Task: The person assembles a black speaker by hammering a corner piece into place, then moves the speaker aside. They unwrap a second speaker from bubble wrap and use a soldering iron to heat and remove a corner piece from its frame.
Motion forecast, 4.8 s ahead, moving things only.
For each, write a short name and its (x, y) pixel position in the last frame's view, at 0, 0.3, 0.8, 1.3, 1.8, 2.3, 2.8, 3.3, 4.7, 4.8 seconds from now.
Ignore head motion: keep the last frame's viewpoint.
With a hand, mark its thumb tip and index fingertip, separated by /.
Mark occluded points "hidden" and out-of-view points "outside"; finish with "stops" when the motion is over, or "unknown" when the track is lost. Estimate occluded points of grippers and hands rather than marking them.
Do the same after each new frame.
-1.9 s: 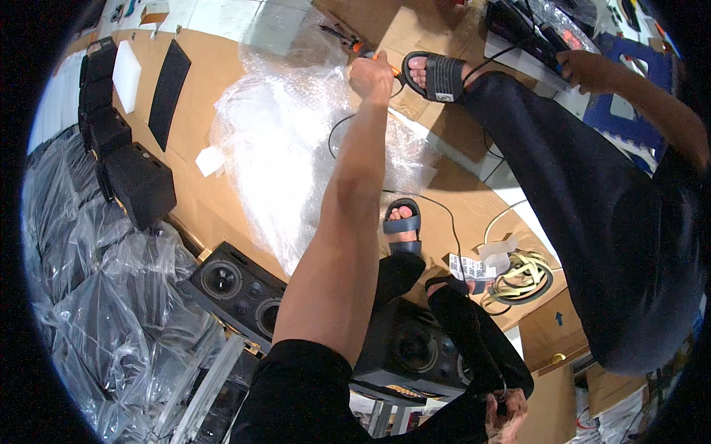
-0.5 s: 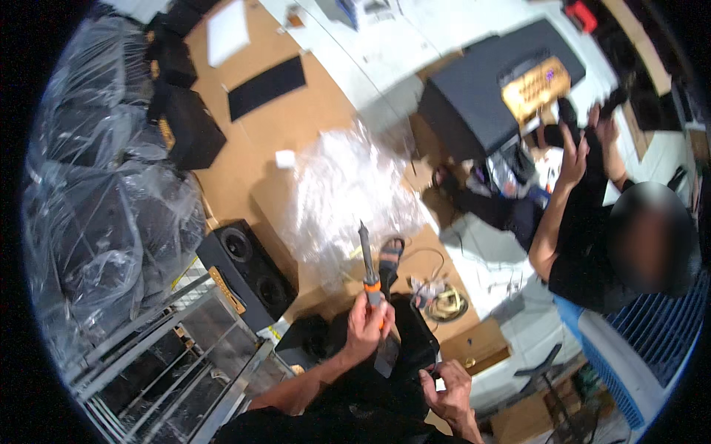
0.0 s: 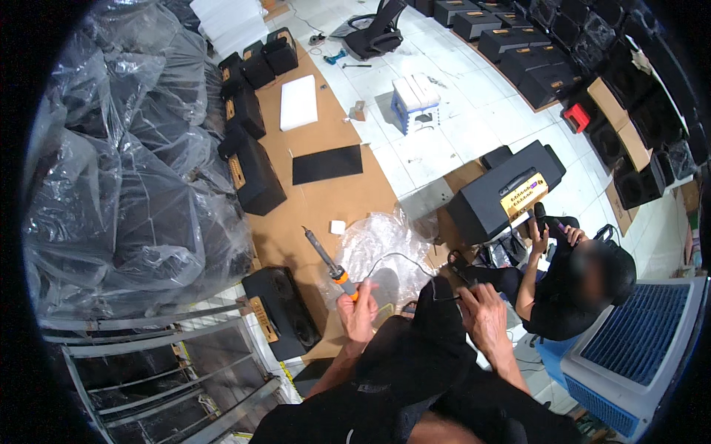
orange and gray soldering iron: (339, 274) (342, 227) (362, 95) (364, 12) (354, 2) outside outside outside outside outside
left hand: (366, 285)/(373, 286) (368, 236)/(380, 230) (373, 98)/(381, 107) (376, 14)/(380, 20) (370, 3)/(371, 6) outside outside outside outside outside
right hand: (461, 305)/(460, 291) (415, 240)/(406, 224) (421, 76)/(420, 66) (407, 31)/(411, 30) (469, 67)/(474, 71) (508, 82)/(509, 87) (482, 20)/(484, 23) outside outside outside

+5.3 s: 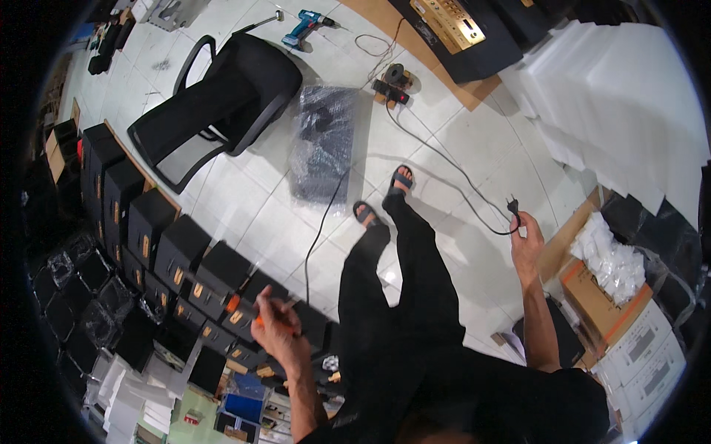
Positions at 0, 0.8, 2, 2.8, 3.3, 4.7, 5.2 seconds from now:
orange and gray soldering iron: (233, 303) (296, 188) (296, 210) (303, 214) (306, 213) hidden hidden
left hand: (261, 298)/(271, 289) (310, 188)/(315, 185) (307, 205)/(317, 209) (312, 209)/(320, 208) (316, 208)/(324, 207) (368, 190)/(367, 188) (308, 187)/(303, 185)
right hand: (513, 216)/(519, 211) (407, 97)/(408, 94) (339, 147)/(333, 138) (341, 165)/(337, 165) (350, 179)/(342, 171) (487, 125)/(489, 124) (387, 129)/(388, 125)

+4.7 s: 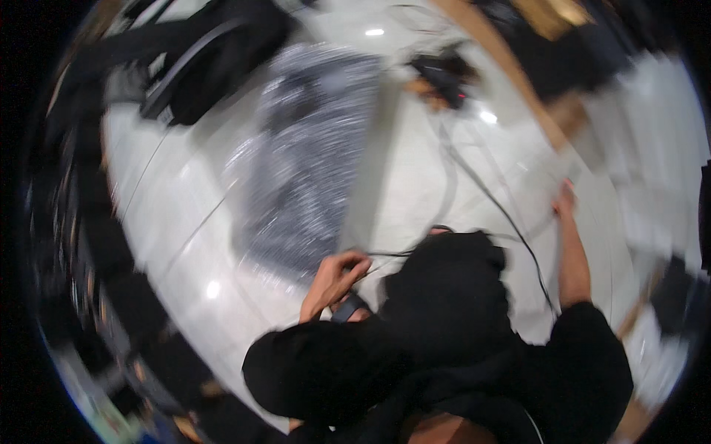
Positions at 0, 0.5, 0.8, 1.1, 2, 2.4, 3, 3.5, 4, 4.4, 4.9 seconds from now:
clear bubble wrap: (306, 161) (314, 168) (304, 188) (319, 189) (308, 184) (317, 187) (331, 168) (344, 169) (370, 174) (371, 173) (360, 177)
black speaker grille panel: (309, 161) (309, 161) (309, 161) (328, 181) (309, 186) (317, 176) (315, 169) (328, 172) (321, 177) stops
left hand: (361, 264)/(360, 261) (251, 232)/(244, 226) (253, 240)/(248, 234) (250, 240)/(245, 235) (261, 276)/(246, 272) (280, 283)/(250, 262) (280, 284)/(247, 264) (263, 252)/(245, 239) (256, 254)/(245, 242) (261, 262)/(242, 249) (254, 255)/(241, 246)
right hand: (560, 182)/(560, 182) (428, 127)/(430, 122) (243, 234)/(226, 224) (267, 227)/(262, 210) (234, 250)/(260, 245) (250, 260)/(278, 261) (252, 266)/(278, 264) (292, 320)/(315, 302) (315, 171)/(362, 155) (297, 114)/(312, 96) (286, 120)/(294, 127)

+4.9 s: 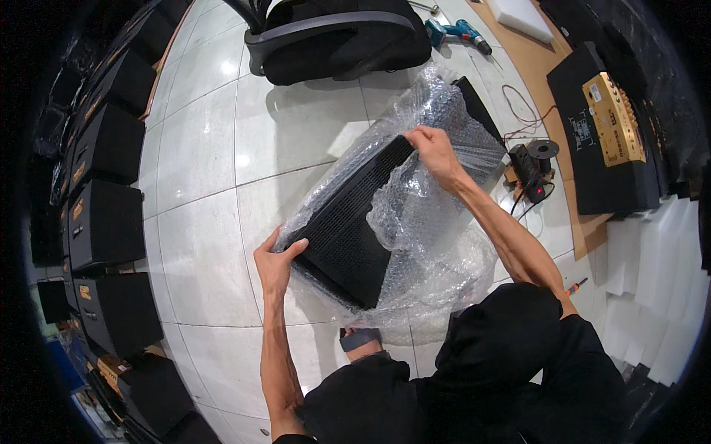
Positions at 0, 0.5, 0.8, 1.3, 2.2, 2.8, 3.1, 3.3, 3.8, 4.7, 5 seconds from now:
clear bubble wrap: (420, 216) (417, 214) (411, 211) (411, 216) (421, 231) (427, 232) (425, 251) (436, 287) (443, 275) (462, 260) (467, 261)
left hand: (305, 242)/(288, 226) (304, 239)/(293, 227) (307, 235)/(294, 228) (381, 188)/(366, 150) (398, 164)/(368, 138) (395, 155)/(399, 136) (387, 158)/(391, 143) (367, 140)/(367, 139) (345, 163)/(325, 145) (340, 144)/(332, 136) (344, 173)/(337, 165)
right hand: (409, 135)/(407, 144) (428, 108)/(445, 103) (403, 120)/(432, 112) (390, 138)/(409, 126) (504, 255)/(509, 249) (446, 161)/(438, 154) (399, 179)/(411, 193) (435, 251)/(447, 262) (481, 302)/(481, 292) (483, 280)/(487, 266) (539, 285)/(540, 277)

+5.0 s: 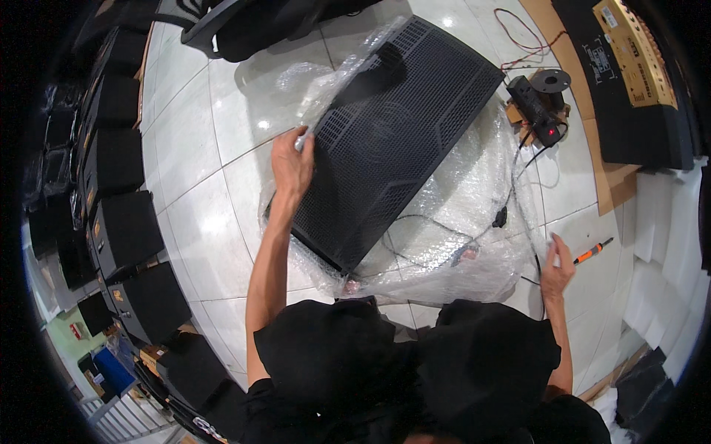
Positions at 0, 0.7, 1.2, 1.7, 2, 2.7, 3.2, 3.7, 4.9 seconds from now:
clear bubble wrap: (450, 222) (451, 237) stops
left hand: (309, 136)/(302, 129) (323, 251)/(304, 241) (348, 252)/(311, 237) (349, 252)/(312, 237) unknown
right hand: (553, 246)/(555, 236) (519, 190)/(520, 175) (379, 150)/(384, 114) (371, 131)/(384, 98) (372, 136)/(385, 101) (374, 136)/(380, 106) (382, 124)/(384, 96) (399, 106)/(391, 91) (389, 99)/(400, 91)

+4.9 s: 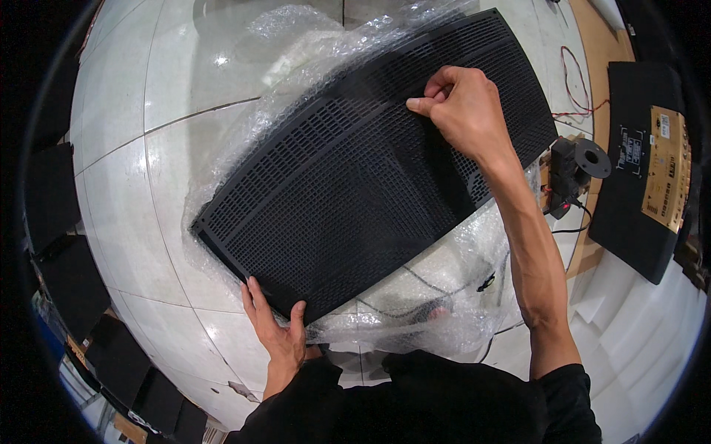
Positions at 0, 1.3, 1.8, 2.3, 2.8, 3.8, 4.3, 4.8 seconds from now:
left hand: (298, 301)/(252, 279) (297, 297)/(251, 276) (296, 290)/(250, 267) (296, 289)/(251, 265) (305, 290)/(256, 266) (308, 291)/(257, 269) stops
right hand: (416, 105)/(433, 98) (397, 95)/(420, 91) (407, 87)/(420, 72) (394, 90)/(416, 78) (413, 83)/(428, 74) (402, 127)/(430, 81) (411, 107)/(432, 79) (456, 51)/(466, 58)

